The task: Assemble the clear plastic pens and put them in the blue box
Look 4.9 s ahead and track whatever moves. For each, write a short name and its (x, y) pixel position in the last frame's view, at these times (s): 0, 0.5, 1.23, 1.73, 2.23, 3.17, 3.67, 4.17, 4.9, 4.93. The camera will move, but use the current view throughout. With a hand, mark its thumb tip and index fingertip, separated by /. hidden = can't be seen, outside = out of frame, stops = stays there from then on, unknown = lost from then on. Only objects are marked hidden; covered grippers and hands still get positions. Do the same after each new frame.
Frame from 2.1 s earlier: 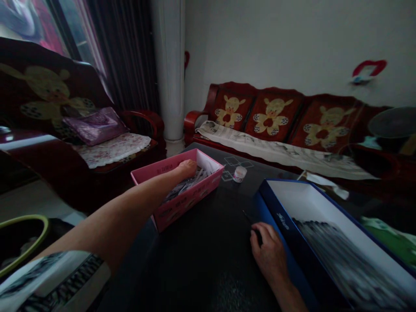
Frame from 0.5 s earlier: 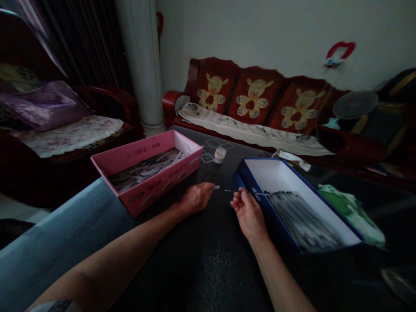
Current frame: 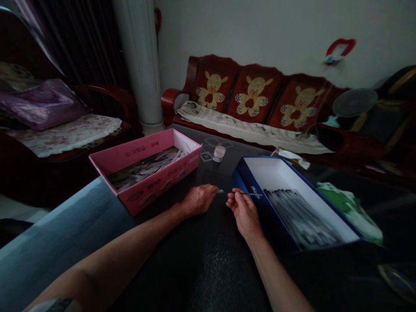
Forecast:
clear plastic pen barrel: (218, 192) (220, 195) hidden hidden hidden (215, 184) stops
left hand: (215, 194)/(219, 192) (222, 199)/(221, 199) (224, 202)/(230, 191) (204, 204)/(215, 195) (211, 187)/(216, 190) (160, 178)/(175, 165) (165, 158)/(178, 149) (161, 170)/(164, 172) (158, 169)/(158, 173) (159, 169)/(158, 173)

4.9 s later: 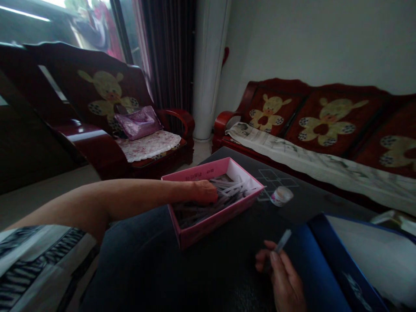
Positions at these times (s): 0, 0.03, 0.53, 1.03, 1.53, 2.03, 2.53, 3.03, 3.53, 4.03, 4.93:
clear plastic pen barrel: (279, 247) (279, 247) (278, 247) (278, 246) (284, 247) (294, 247) (290, 244) (292, 239) (284, 237) (276, 248) (272, 244)
left hand: (210, 200)/(208, 204) (210, 200)/(208, 204) (211, 200)/(209, 204) (210, 202)/(209, 205) (259, 222)/(260, 228) (285, 246)/(282, 244) (276, 248)/(278, 250) (270, 230)/(268, 223) (277, 233)/(272, 220) (284, 240)/(281, 237) (284, 242)/(286, 235)
right hand: (272, 249)/(265, 243) (273, 249)/(265, 243) (273, 250)/(264, 243) (272, 251)/(264, 243) (278, 252)/(269, 242) (288, 251)/(277, 240) (281, 248)/(274, 240) (288, 249)/(281, 237) (287, 250)/(278, 236) (287, 250)/(277, 243) (297, 254)/(296, 247)

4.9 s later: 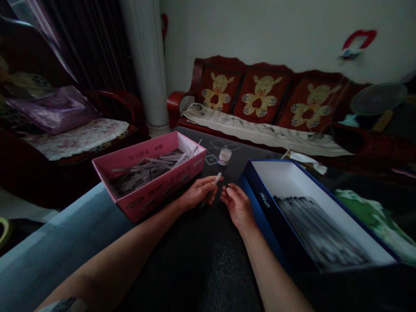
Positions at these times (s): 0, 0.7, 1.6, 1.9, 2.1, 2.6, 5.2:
clear plastic pen barrel: (212, 189) (221, 188) (220, 191) (223, 195) (222, 192) (223, 195) (218, 184)
left hand: (218, 183)/(223, 180) (221, 192)/(229, 186) (217, 193)/(220, 193) (219, 196)/(222, 192) (218, 194)/(220, 191) (218, 196)/(221, 193) (136, 179)/(139, 180)
right hand: (228, 189)/(229, 186) (227, 190)/(227, 185) (225, 190)/(222, 190) (229, 189)/(226, 200) (225, 192)/(223, 192) (227, 190)/(226, 202) (233, 186)/(226, 197)

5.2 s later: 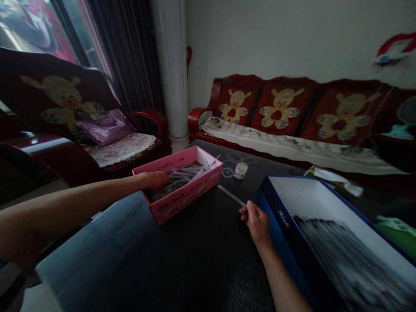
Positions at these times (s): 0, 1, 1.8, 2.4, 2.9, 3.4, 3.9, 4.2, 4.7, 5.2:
small clear pen cap: hidden hidden hidden hidden hidden hidden (213, 183) (215, 186) (214, 187) (218, 193)
left hand: (162, 187)/(164, 188) (161, 183)/(162, 186) (158, 185)/(160, 188) (155, 186)/(156, 190) (152, 188)/(156, 189) unknown

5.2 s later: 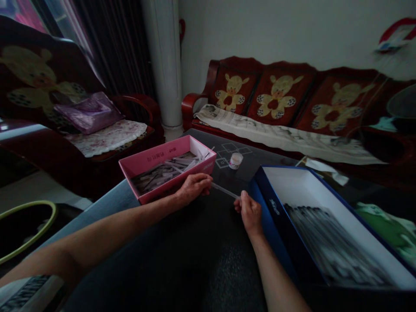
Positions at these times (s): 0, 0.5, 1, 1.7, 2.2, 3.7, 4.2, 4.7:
clear plastic pen barrel: (227, 192) (227, 197) (225, 197) (232, 197) (234, 196) hidden hidden hidden
small clear pen cap: (212, 184) (212, 192) (211, 194) (219, 209) (222, 207) hidden hidden hidden
left hand: (213, 181)/(212, 181) (213, 189)/(214, 190) (212, 196)/(216, 194) (222, 210)/(223, 215) (226, 207)/(224, 214) (228, 208)/(228, 208) (227, 189)/(225, 198) (172, 161)/(171, 162)
right hand: (243, 191)/(237, 205) (242, 192)/(238, 210) (241, 189)/(236, 199) (232, 196)/(229, 193) (232, 194)/(231, 192) unknown

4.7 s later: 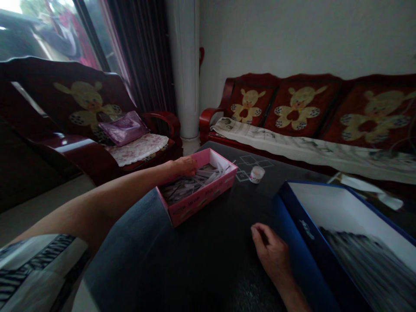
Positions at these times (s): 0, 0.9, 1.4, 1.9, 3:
clear plastic pen barrel: hidden (240, 229) (273, 244) (269, 236) (260, 225)
left hand: (195, 173)/(194, 174) (225, 233)/(222, 234) (195, 174)/(192, 171) (189, 165)/(188, 165) (229, 201)/(234, 204)
right hand: (254, 229)/(252, 228) (255, 225)/(248, 212) (279, 218)/(274, 213) (270, 223)/(266, 213) (260, 229)/(254, 220)

